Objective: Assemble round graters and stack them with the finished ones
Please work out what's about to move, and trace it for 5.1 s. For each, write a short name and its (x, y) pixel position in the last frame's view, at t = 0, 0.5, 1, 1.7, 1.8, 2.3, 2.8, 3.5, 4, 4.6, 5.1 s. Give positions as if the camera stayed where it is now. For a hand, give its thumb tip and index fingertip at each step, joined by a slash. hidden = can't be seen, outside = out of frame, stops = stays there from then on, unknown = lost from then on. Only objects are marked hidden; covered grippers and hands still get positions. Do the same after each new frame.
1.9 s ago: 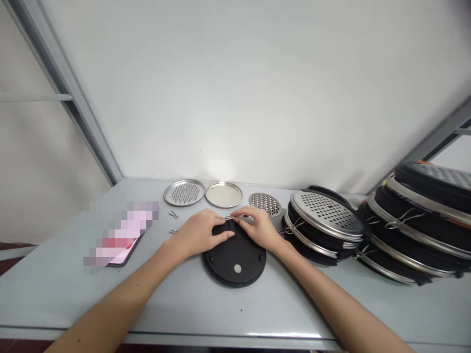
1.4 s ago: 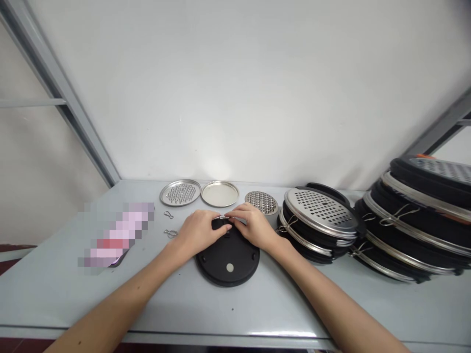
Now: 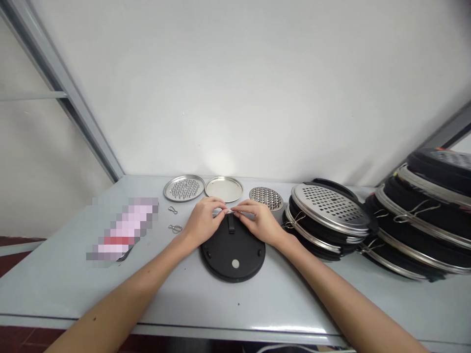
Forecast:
left hand: (225, 209)/(229, 212) (233, 219)/(229, 212) (234, 224)/(231, 218) (234, 224)/(231, 217) (234, 223)/(230, 218) (233, 223)/(230, 220) (233, 223)/(231, 222) (234, 224)/(232, 221) (234, 223)/(233, 218) (236, 224)/(236, 218) (236, 224)/(238, 220)
right hand: (237, 213)/(229, 211) (239, 214)/(229, 212) (239, 215)/(229, 214) (238, 215)/(228, 215) (238, 215)/(227, 215) (236, 215)/(229, 217) (235, 216)/(230, 218) (238, 216)/(230, 220) (240, 216)/(232, 220) (245, 217)/(237, 221) (248, 219)/(240, 221)

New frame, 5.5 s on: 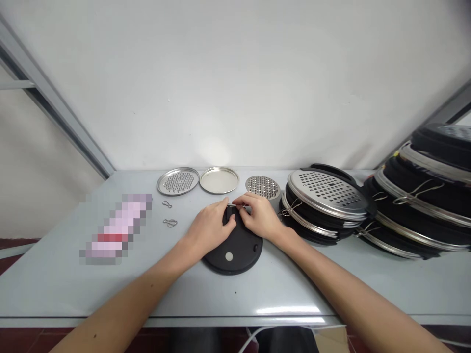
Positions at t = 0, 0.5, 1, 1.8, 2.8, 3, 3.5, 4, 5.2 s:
round black grater with perforated steel face: (230, 241) (230, 241) (232, 238) (227, 187) (229, 205) (228, 217) (225, 197) (228, 202) (248, 177)
left hand: (232, 215)/(234, 210) (230, 222)/(229, 200) (223, 274)/(240, 207) (183, 170)/(206, 173) (200, 178)/(212, 178) (211, 189)/(216, 183) (203, 187)/(204, 178) (206, 191)/(213, 175) (180, 181)/(194, 177)
right hand: (243, 207)/(233, 207) (245, 206)/(238, 205) (245, 205)/(234, 202) (245, 191)/(244, 181) (249, 183)/(244, 190) (240, 189)/(239, 189) (221, 227)/(212, 198) (229, 220)/(219, 191) (255, 192)/(253, 172)

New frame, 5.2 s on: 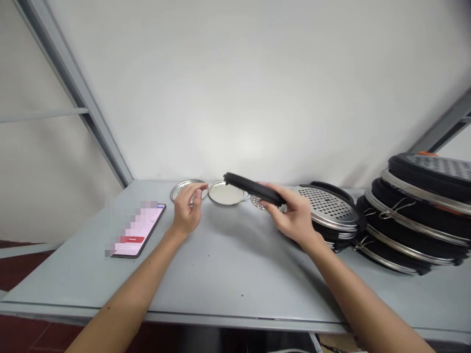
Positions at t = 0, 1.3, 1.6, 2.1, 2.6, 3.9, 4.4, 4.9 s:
round black grater with perforated steel face: (255, 190) (320, 177) (328, 192) (330, 200) (327, 198) (331, 199) stops
left hand: (200, 191)/(210, 187) (231, 218)/(232, 222) (233, 222)/(234, 226) (235, 223)/(236, 227) (232, 219)/(235, 221) (226, 211)/(230, 208) (221, 213)/(226, 204) (227, 216)/(231, 216)
right hand: (262, 203)/(260, 186) (318, 183)/(314, 172) (333, 201)/(327, 186) (333, 220)/(330, 201) (331, 217)/(326, 199) (238, 215)/(235, 205) (235, 219)/(234, 208) (241, 212)/(241, 201)

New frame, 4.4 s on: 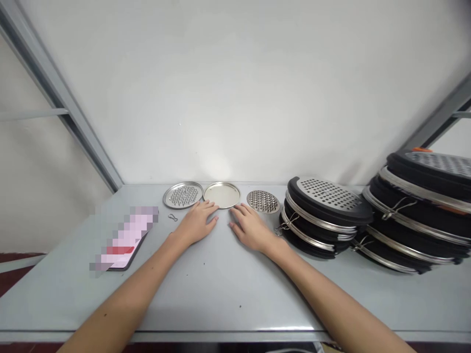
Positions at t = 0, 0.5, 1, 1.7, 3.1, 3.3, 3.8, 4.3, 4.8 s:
plain round steel tray: (222, 195) (221, 205) (222, 216) (226, 228) (229, 236) (229, 236) (229, 235) (227, 231) (224, 224)
flat perforated steel disc: (263, 202) (263, 202) (263, 202) (262, 202) (248, 206) (249, 206) (248, 205) (251, 206) (256, 208)
left hand: (216, 216)/(221, 206) (222, 220)/(226, 220) (222, 227)/(217, 200) (225, 248)/(227, 215) (225, 259)/(230, 220) (225, 257)/(229, 218) (216, 266)/(223, 212) (212, 251)/(223, 209) (214, 239)/(220, 206)
right hand: (231, 223)/(229, 211) (237, 215)/(237, 203) (235, 219)/(232, 215) (243, 210)/(246, 205) (251, 213)/(242, 206) (252, 212)/(243, 207) (252, 211)/(243, 205) (251, 210)/(243, 205) (250, 212)/(244, 209)

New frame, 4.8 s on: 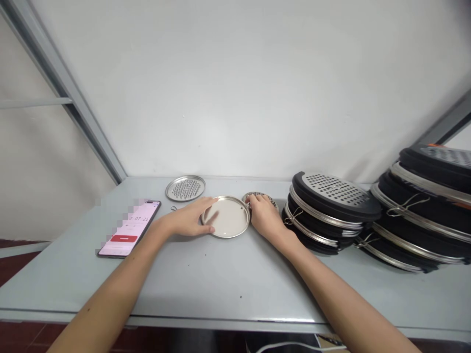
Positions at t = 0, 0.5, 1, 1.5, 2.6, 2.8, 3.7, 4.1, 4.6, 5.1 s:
plain round steel tray: (226, 217) (226, 218) (227, 212) (227, 216) (228, 216) (228, 216) (231, 218) (236, 228) stops
flat perforated steel disc: (258, 203) (258, 201) (232, 207) (229, 214) (229, 216) (229, 216) (231, 218) (236, 228) stops
left hand: (215, 231)/(222, 200) (213, 230)/(220, 202) (213, 209)/(216, 205) (216, 212)/(219, 215) (215, 215)/(221, 214) (215, 215)/(221, 215) (216, 218)/(219, 216) (215, 215)/(214, 219) (221, 258)/(234, 206) (226, 260)/(235, 206)
right hand: (253, 206)/(246, 203) (258, 204)/(249, 200) (241, 214)/(228, 213) (237, 222)/(224, 224) (234, 218)/(230, 208) (233, 221)/(236, 205) (252, 209)/(240, 200) (245, 210)/(237, 203) (247, 209)/(236, 203) (245, 212)/(237, 212)

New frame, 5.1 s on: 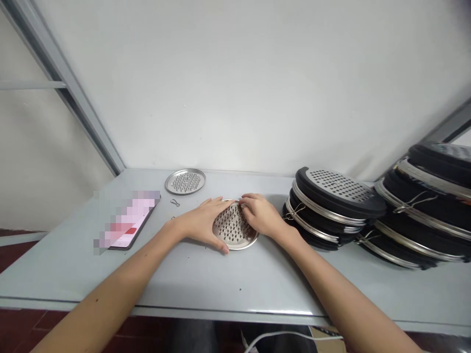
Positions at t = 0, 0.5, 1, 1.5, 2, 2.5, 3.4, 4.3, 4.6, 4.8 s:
plain round steel tray: (236, 225) (236, 223) (235, 224) (235, 224) (235, 223) (235, 224) (235, 224) (235, 223) (235, 214) (232, 208)
flat perforated steel disc: (236, 225) (236, 223) (235, 224) (235, 224) (235, 223) (235, 224) (234, 224) (235, 223) (235, 214) (232, 208)
left hand: (226, 253)/(236, 200) (228, 250)/(237, 201) (228, 250)/(238, 202) (227, 250)/(237, 201) (227, 250)/(236, 200) (226, 251)/(236, 201) (227, 251)/(240, 203) (227, 250)/(237, 199) (231, 240)/(234, 196) (226, 213)/(223, 190)
right hand: (246, 206)/(237, 206) (242, 207)/(234, 206) (239, 209)/(233, 210) (242, 206)/(234, 195) (245, 207)/(236, 192) (240, 211)/(234, 200) (237, 212)/(235, 208) (241, 207)/(235, 202) (241, 203)/(236, 196) (242, 201)/(239, 191)

